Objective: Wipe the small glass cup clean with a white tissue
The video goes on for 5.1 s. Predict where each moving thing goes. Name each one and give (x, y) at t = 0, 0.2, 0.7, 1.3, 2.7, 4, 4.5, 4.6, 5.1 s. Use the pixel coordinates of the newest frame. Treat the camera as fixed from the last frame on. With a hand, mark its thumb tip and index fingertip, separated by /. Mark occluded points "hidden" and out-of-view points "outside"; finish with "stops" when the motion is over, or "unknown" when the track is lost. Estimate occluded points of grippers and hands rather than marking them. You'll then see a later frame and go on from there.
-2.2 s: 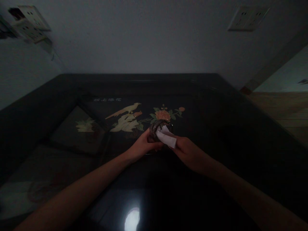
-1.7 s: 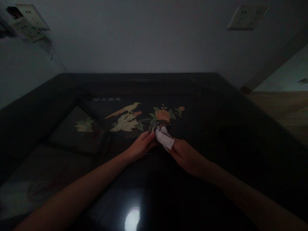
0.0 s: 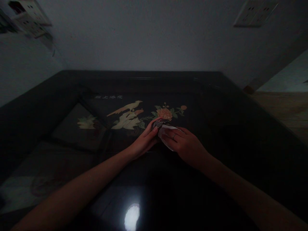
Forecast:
right hand: (169, 141)/(160, 137) (168, 144)/(156, 137) (167, 147)/(154, 137) (171, 142)/(159, 136) (170, 146)/(155, 138) (162, 146)/(153, 142) (171, 143)/(160, 138) (171, 143)/(160, 138) (164, 148)/(153, 137)

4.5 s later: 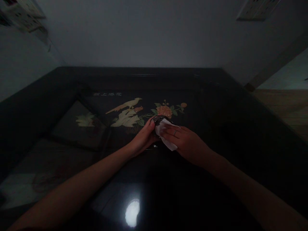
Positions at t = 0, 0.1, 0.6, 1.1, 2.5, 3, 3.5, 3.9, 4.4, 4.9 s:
right hand: (171, 141)/(159, 136) (171, 140)/(160, 136) (164, 145)/(153, 134) (172, 139)/(161, 134) (172, 143)/(157, 137) (171, 145)/(155, 138) (168, 146)/(157, 136) (165, 151)/(154, 136) (174, 141)/(161, 137) (171, 141)/(160, 136)

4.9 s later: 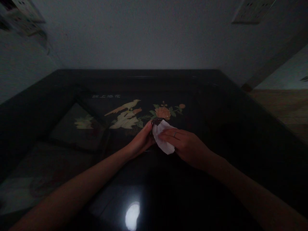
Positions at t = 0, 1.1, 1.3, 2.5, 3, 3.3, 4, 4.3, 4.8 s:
left hand: (153, 123)/(161, 122) (157, 125)/(163, 121) (157, 125)/(163, 121) (157, 125)/(162, 121) (156, 125)/(162, 121) (157, 125)/(162, 121) (158, 127)/(163, 121) (160, 130)/(165, 122) (157, 125)/(162, 121)
right hand: (169, 143)/(158, 138) (168, 143)/(158, 133) (167, 144)/(159, 135) (164, 145)/(157, 132) (160, 150)/(155, 137) (161, 148)/(155, 134) stops

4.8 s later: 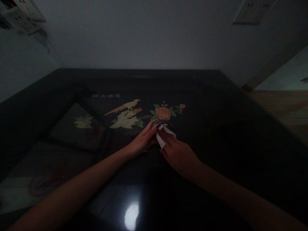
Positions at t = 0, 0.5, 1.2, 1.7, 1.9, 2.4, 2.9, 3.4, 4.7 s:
small glass cup: (162, 129) (162, 129) (162, 128) (162, 128) (161, 128) (161, 129) (160, 133) (161, 134) (160, 142)
white tissue: (165, 135) (167, 134) (167, 132) (164, 134) (164, 134) (169, 135) (167, 140) (172, 145) (180, 139)
left hand: (157, 125)/(162, 121) (158, 126)/(162, 121) (158, 126)/(163, 120) (157, 124)/(162, 121) (156, 125)/(162, 121) (159, 129)/(163, 120) (160, 134)/(162, 120) (161, 137)/(163, 123) (151, 136)/(167, 136)
right hand: (162, 147)/(155, 134) (165, 144)/(158, 134) (164, 143)/(159, 130) (160, 147)/(155, 138) (159, 148)/(156, 134) (167, 145)/(160, 134) (164, 139)/(160, 137) (171, 144)/(167, 138) (186, 134)/(184, 130)

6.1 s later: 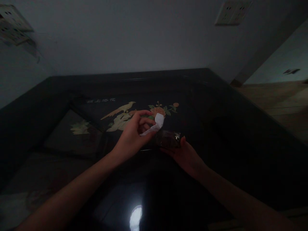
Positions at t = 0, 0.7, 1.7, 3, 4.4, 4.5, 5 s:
small glass cup: (168, 139) (172, 137) (165, 144) (164, 147) stops
white tissue: (154, 125) (162, 135) (158, 143) (166, 143) (157, 146) (154, 144) (159, 146)
left hand: (157, 132)/(153, 116) (160, 137)/(170, 139) (162, 137)/(168, 131) (166, 147)/(170, 136) (157, 134)/(167, 139) (154, 132)/(164, 137) (161, 136)/(168, 139)
right hand: (181, 136)/(168, 136) (178, 136)/(170, 133) (166, 149)/(161, 138) (163, 147)/(159, 141) (164, 152)/(158, 139) (166, 151)/(157, 140) (163, 150)/(159, 137)

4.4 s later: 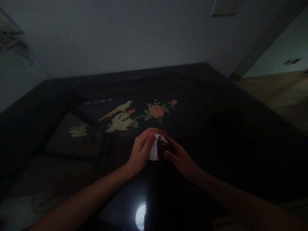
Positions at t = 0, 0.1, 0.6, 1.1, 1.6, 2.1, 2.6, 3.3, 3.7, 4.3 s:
small glass cup: (162, 146) (161, 145) (162, 146) (162, 146) (164, 140) (164, 145) (162, 141) (162, 143) (154, 128) (152, 123)
white tissue: (155, 145) (152, 143) (157, 145) (157, 145) (159, 144) (164, 142) (154, 133) (160, 138) (144, 126) (142, 118)
left hand: (155, 133)/(165, 137) (151, 130)/(163, 135) (159, 135)/(167, 137) (159, 132)/(167, 137) (160, 141)/(165, 130) (161, 143)/(171, 133) (150, 128)/(160, 123) (159, 140)/(168, 130) (142, 120)/(146, 113) (143, 117)/(147, 109)
right hand: (162, 151)/(157, 138) (164, 150)/(156, 139) (161, 149)/(158, 136) (162, 149)/(157, 139) (169, 141)/(159, 138) (165, 143)/(159, 145) (170, 142)/(159, 137) (163, 146)/(159, 138) (157, 129)/(151, 123) (152, 127)/(150, 116)

